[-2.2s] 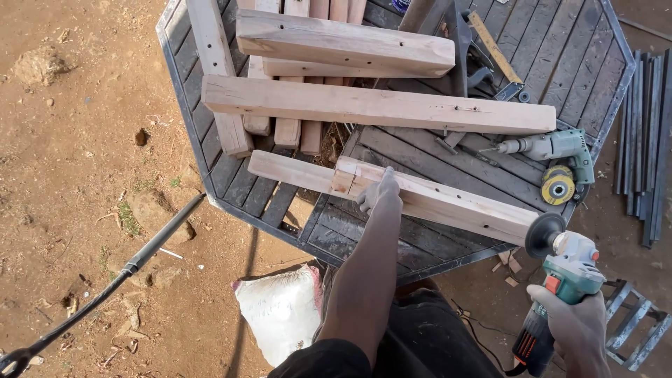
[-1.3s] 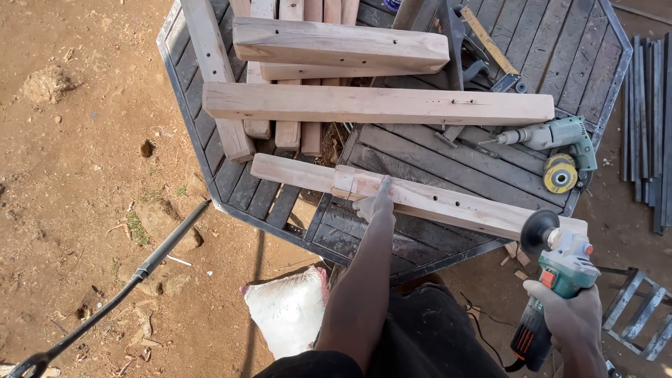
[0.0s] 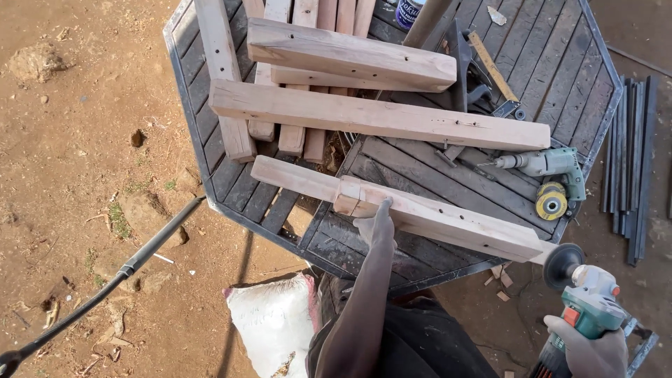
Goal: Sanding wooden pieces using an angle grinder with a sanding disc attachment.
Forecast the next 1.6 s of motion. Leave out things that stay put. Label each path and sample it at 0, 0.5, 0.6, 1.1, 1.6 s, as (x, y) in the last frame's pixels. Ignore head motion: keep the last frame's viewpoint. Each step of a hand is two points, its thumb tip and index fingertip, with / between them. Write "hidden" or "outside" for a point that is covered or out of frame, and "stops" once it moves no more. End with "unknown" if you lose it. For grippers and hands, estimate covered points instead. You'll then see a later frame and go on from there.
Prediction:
teal angle grinder with sanding disc: (586, 317) (611, 319) (616, 319) (644, 321) (642, 327)
short square wooden leg with drilled holes: (439, 222) (446, 214) (446, 215) (456, 221) (489, 265)
left hand: (392, 201)/(372, 219) (435, 216)/(396, 213) (439, 217)/(397, 211) (462, 236)/(414, 203) (505, 282)/(470, 260)

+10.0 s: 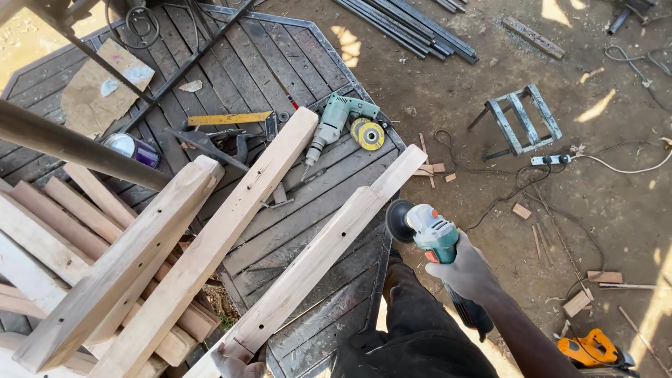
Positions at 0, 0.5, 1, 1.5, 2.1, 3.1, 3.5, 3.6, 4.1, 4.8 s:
teal angle grinder with sanding disc: (443, 252) (397, 253) (332, 277) (306, 288) (270, 327) (323, 266) (394, 188) (412, 170) (458, 189) (427, 231)
short square wooden leg with drilled holes: hidden (313, 271) (309, 267) (304, 270) (308, 276) (308, 274) (315, 270) (316, 269) (312, 265) (311, 257)
right hand: (424, 267)/(441, 241) (391, 272)/(400, 247) (334, 302)/(333, 265) (312, 316)/(309, 278) (281, 348)/(273, 317) (329, 290)/(327, 259) (396, 213)/(402, 182) (414, 196)/(420, 166) (451, 210)/(461, 192) (421, 252)/(424, 234)

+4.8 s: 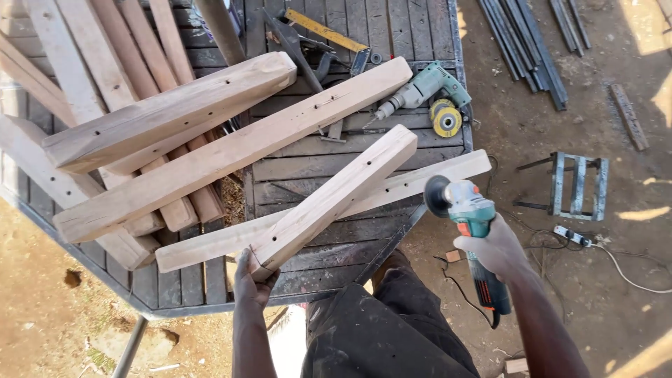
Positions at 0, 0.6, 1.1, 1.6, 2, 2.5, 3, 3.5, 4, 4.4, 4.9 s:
teal angle grinder with sanding disc: (475, 227) (404, 228) (318, 249) (278, 271) (293, 259) (373, 184) (454, 135) (459, 200) (451, 221) (417, 226) (296, 273)
short square wooden leg with drilled holes: (334, 200) (324, 208) (322, 198) (317, 198) (316, 202) (315, 208) (315, 209) (303, 195) (304, 194) (288, 214) (274, 220)
left hand: (248, 250)/(255, 253) (240, 262)/(251, 272) (233, 257)/(253, 263) (233, 257)/(252, 261) (233, 257)/(252, 261) (230, 259)/(247, 265) (227, 261)/(243, 266) (208, 263)/(227, 267) (225, 254)/(223, 251) (219, 281)/(221, 282) (195, 286)/(213, 287)
right hand: (459, 243)/(468, 229) (389, 249)/(407, 221) (321, 267)/(325, 241) (294, 283)/(286, 261) (307, 273)/(300, 250) (371, 204)/(382, 180) (440, 157)/(466, 132) (438, 221)/(461, 198) (431, 242)/(453, 218) (396, 250)/(417, 219) (300, 298)/(300, 264)

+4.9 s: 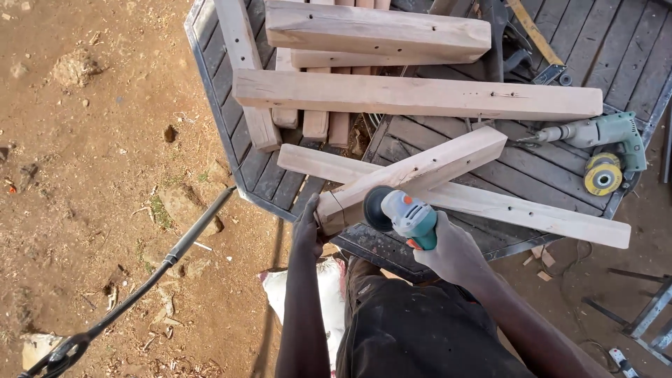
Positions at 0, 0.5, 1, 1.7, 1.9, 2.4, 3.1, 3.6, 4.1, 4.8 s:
teal angle grinder with sanding disc: (422, 231) (384, 228) (432, 217) (443, 206) (498, 187) (477, 201) (536, 164) (587, 205) (597, 269) (542, 254)
left hand: (318, 192)/(323, 202) (320, 196)/(322, 204) (320, 197)/(323, 204) (316, 199)/(319, 208) (318, 200)/(321, 207) (322, 194)/(322, 208) (317, 202)/(316, 218) (316, 188)/(314, 201) (315, 165)/(313, 169) (307, 186)/(305, 185)
right hand: (417, 254)/(428, 226) (391, 250)/(395, 225) (429, 241)/(440, 218) (440, 228)/(452, 205) (484, 205)/(507, 189) (469, 223)/(485, 207) (522, 183)/(548, 171) (568, 216)/(591, 209) (572, 271)/(595, 270) (516, 266)/(544, 254)

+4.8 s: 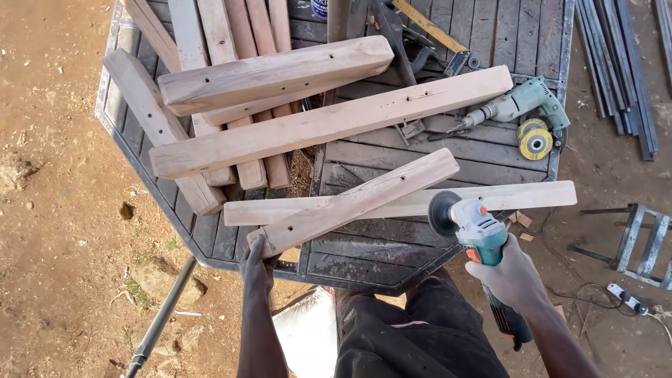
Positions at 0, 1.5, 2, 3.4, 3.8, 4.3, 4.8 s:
teal angle grinder with sanding disc: (486, 249) (290, 229) (281, 230) (439, 185) (518, 172) (529, 224) (533, 260)
short square wooden leg with drilled holes: (356, 202) (346, 198) (343, 199) (332, 205) (344, 201) (335, 184) (337, 183)
left hand: (259, 238)/(259, 237) (245, 224)/(260, 234) (244, 223)/(257, 235) (244, 226)/(255, 232) (244, 226)/(252, 231) (246, 198)/(235, 217) (346, 195)/(324, 167)
right hand: (464, 269)/(489, 247) (303, 254)/(303, 228) (294, 250)/(293, 225) (427, 205)/(453, 184) (496, 193)/(529, 176) (507, 242)/(530, 228) (509, 276)/(534, 261)

